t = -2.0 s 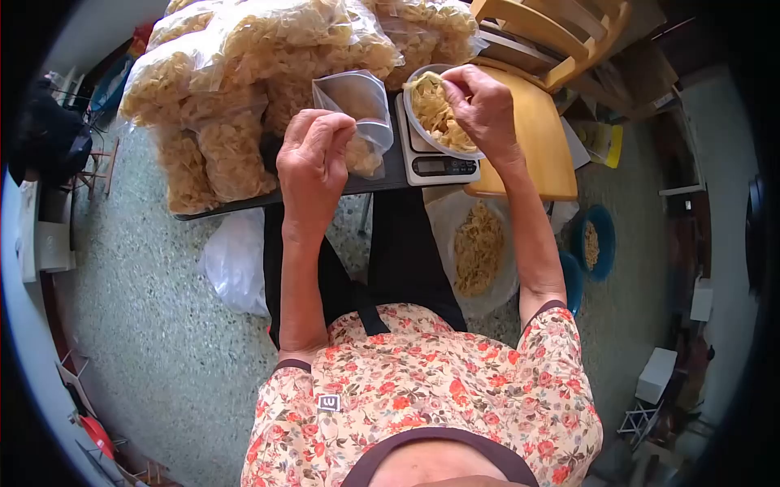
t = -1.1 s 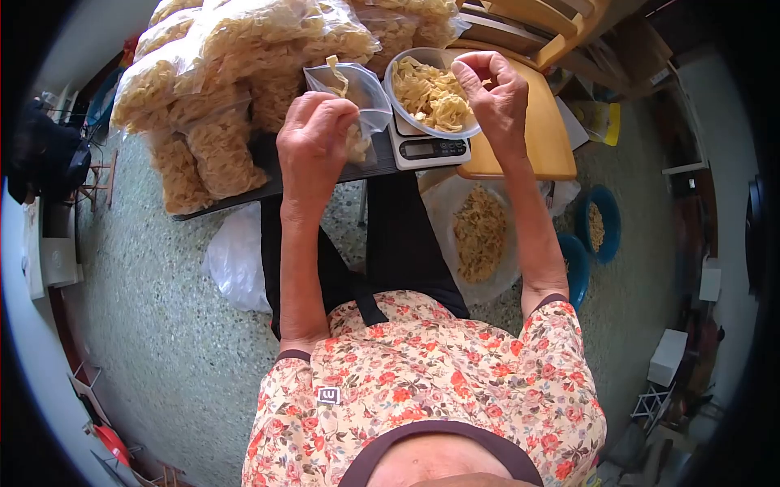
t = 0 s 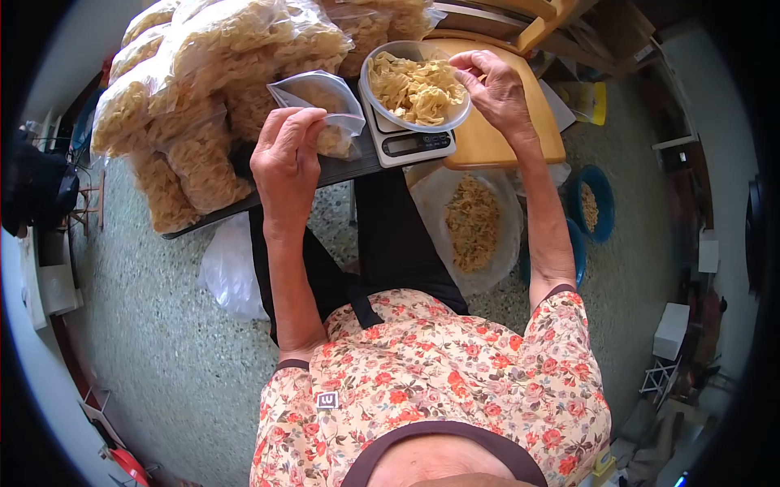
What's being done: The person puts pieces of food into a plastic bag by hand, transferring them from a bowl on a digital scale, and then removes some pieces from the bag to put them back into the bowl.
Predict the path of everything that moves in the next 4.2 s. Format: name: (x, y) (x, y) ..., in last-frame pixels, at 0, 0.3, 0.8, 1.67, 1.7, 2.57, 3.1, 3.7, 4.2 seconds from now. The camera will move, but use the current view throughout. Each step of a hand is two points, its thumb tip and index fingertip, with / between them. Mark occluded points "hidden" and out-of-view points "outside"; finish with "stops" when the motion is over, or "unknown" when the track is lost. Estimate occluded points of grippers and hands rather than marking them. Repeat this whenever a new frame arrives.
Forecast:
small clear zip bag: (322, 112) (334, 112) (336, 108) (355, 112) (352, 113) stops
yellow dried food piece: hidden (439, 66) (439, 51) (359, 90) (358, 92) hidden hidden hidden hidden
yellow dried food piece: hidden hidden hidden hidden hidden hidden hidden (426, 85) (438, 63)
left hand: (321, 121)/(321, 112) (327, 128)/(334, 115) (328, 127)/(334, 113) (357, 119)/(358, 112) (355, 120)/(356, 113) (334, 124)/(340, 115) (335, 126)/(337, 118) (335, 127)/(338, 118) (342, 131)/(347, 120)
right hand: (457, 69)/(456, 60) (441, 67)/(432, 57) (448, 52)/(450, 45) (380, 87)/(384, 73) (378, 90)/(382, 74) (399, 71)/(393, 63) (445, 94)/(441, 84) (425, 95)/(425, 83) (441, 52)/(442, 48)

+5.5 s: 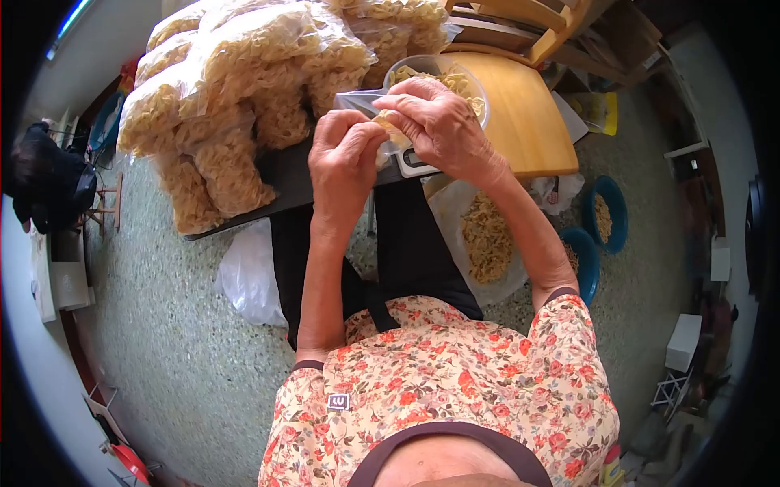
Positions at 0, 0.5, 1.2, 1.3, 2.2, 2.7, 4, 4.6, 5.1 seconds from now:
small clear zip bag: (369, 119) (372, 130) (376, 130) (375, 130) (377, 127) (369, 137) (337, 151) (342, 159) (335, 159)
yellow dried food piece: (388, 124) (380, 140) hidden hidden hidden hidden hidden hidden hidden
yellow dried food piece: hidden hidden (415, 78) (420, 70) (432, 60) (374, 118) hidden hidden hidden
left hand: (382, 133)/(382, 126) (364, 133)/(364, 127) (372, 140)/(371, 134) (371, 140)/(370, 134) (367, 132)/(368, 126) (365, 138)/(365, 131) (304, 139)/(304, 139) (340, 171)/(345, 163) (334, 177)/(342, 163)
right hand: (385, 117)/(381, 103) (458, 75)/(457, 69) (428, 80)/(428, 74) (429, 77)/(431, 73) (445, 65)/(448, 61) (391, 122)/(395, 109) (357, 127)/(362, 117) (361, 215)/(349, 178) (352, 214)/(356, 182)

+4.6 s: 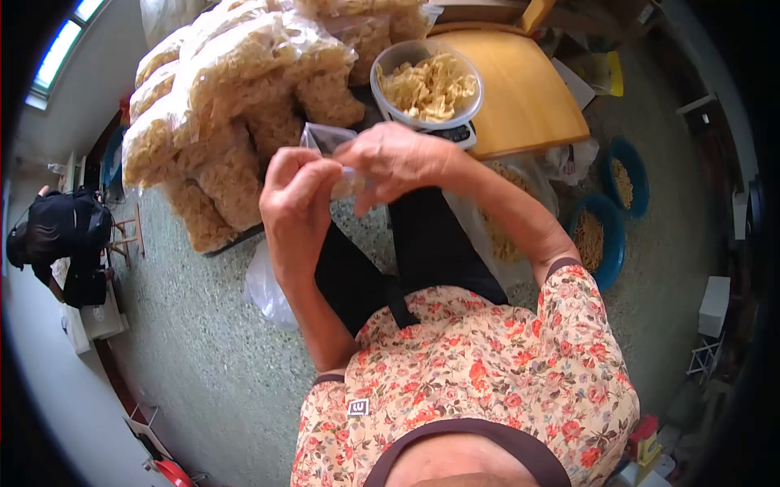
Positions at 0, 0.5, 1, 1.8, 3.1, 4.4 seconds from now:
small clear zip bag: (335, 161) (329, 161) (320, 157) (338, 139) stops
left hand: (333, 174)/(335, 165) (328, 180)/(331, 166) (320, 174)/(319, 164) (317, 147)/(315, 136) (332, 146)/(335, 134) (344, 142)/(340, 135)
right hand: (364, 212)/(347, 178) (356, 212)/(356, 180) (345, 192)/(334, 168) (357, 141)/(349, 130) (421, 80)/(423, 74) (364, 135)/(343, 134)

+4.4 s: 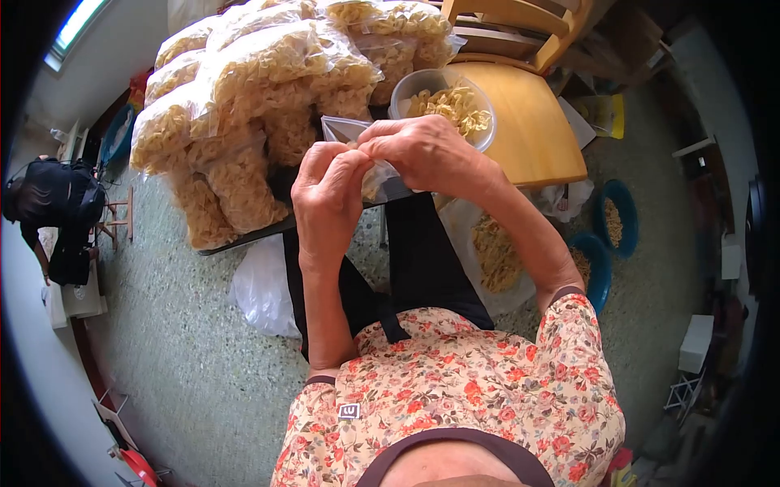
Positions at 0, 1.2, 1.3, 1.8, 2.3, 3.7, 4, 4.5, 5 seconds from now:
small clear zip bag: (363, 158) (367, 161) (368, 160) (366, 155) (368, 162) (378, 130) (368, 129) (358, 135) (356, 141)
yellow dried food piece: hidden hidden hidden (456, 97) (452, 86) (378, 128) (369, 125) hidden hidden
left hand: (366, 162)/(365, 155) (363, 164)/(363, 157) (363, 164)/(363, 158) (362, 163)/(360, 158) (364, 166)/(366, 159) (379, 156)/(390, 139) (374, 151)/(379, 134) (348, 143)/(348, 132) (354, 151)/(352, 142)
right hand: (384, 157)/(366, 153) (472, 97)/(456, 84) (470, 96)/(454, 85) (470, 92)/(465, 89) (467, 80)/(468, 71) (391, 135)/(397, 128) (380, 150)/(384, 152) (461, 76)/(458, 71) (459, 110)/(456, 93)

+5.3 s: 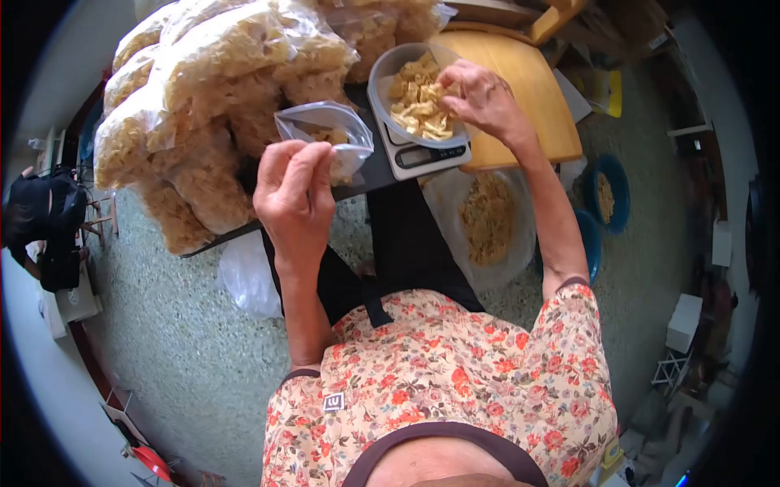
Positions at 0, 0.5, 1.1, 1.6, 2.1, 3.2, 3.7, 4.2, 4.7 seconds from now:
small clear zip bag: (330, 139) (325, 132) (312, 139) (314, 153) (315, 159) (318, 168) (324, 164) (332, 172) (313, 180)
yellow dried food piece: hidden (455, 67) (402, 67) (321, 130) hidden hidden hidden hidden hidden
yellow dried food piece: hidden hidden hidden hidden hidden (412, 116) (420, 73) (339, 144) hidden
left hand: (328, 153)/(325, 145) (331, 155)/(326, 143) (311, 161)/(311, 151) (324, 165)/(322, 158) (318, 170)/(317, 162) (312, 175)/(309, 170) (320, 172)/(319, 166) (332, 178)/(330, 175) (316, 191)/(316, 185)
right hand: (447, 100)/(447, 84) (458, 77)/(463, 70) (406, 83)/(412, 81) (337, 139)/(342, 126) (332, 141)/(325, 108) (418, 129)/(402, 112) (443, 64)/(440, 65) (364, 137)/(366, 127) (324, 170)/(316, 164)

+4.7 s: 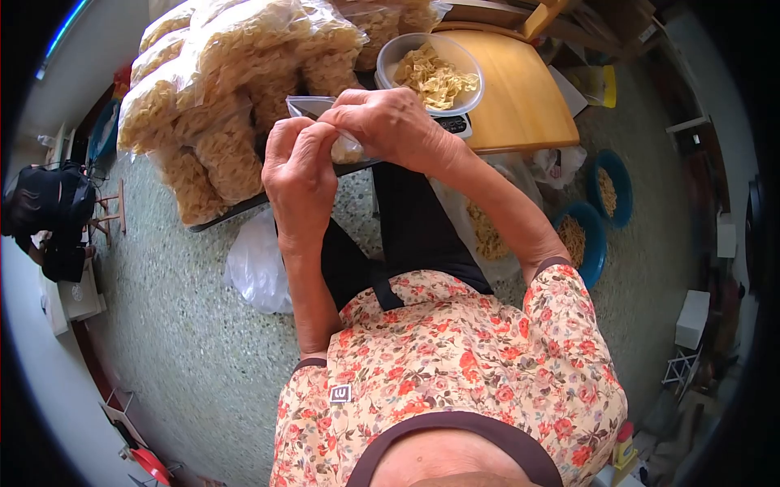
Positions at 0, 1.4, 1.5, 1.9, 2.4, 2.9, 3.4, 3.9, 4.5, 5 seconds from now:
yellow dried food piece: hidden hidden hidden hidden (397, 72) (423, 46) (348, 105) hidden hidden hidden
right hand: (339, 124)/(331, 119) (410, 61)/(421, 55) (410, 63)/(420, 57) (415, 53)/(420, 51) (397, 71)/(400, 63) (426, 38)/(427, 41) (355, 102)/(365, 96) (358, 119)/(327, 108) (423, 74)/(424, 62) (403, 72)/(405, 67)

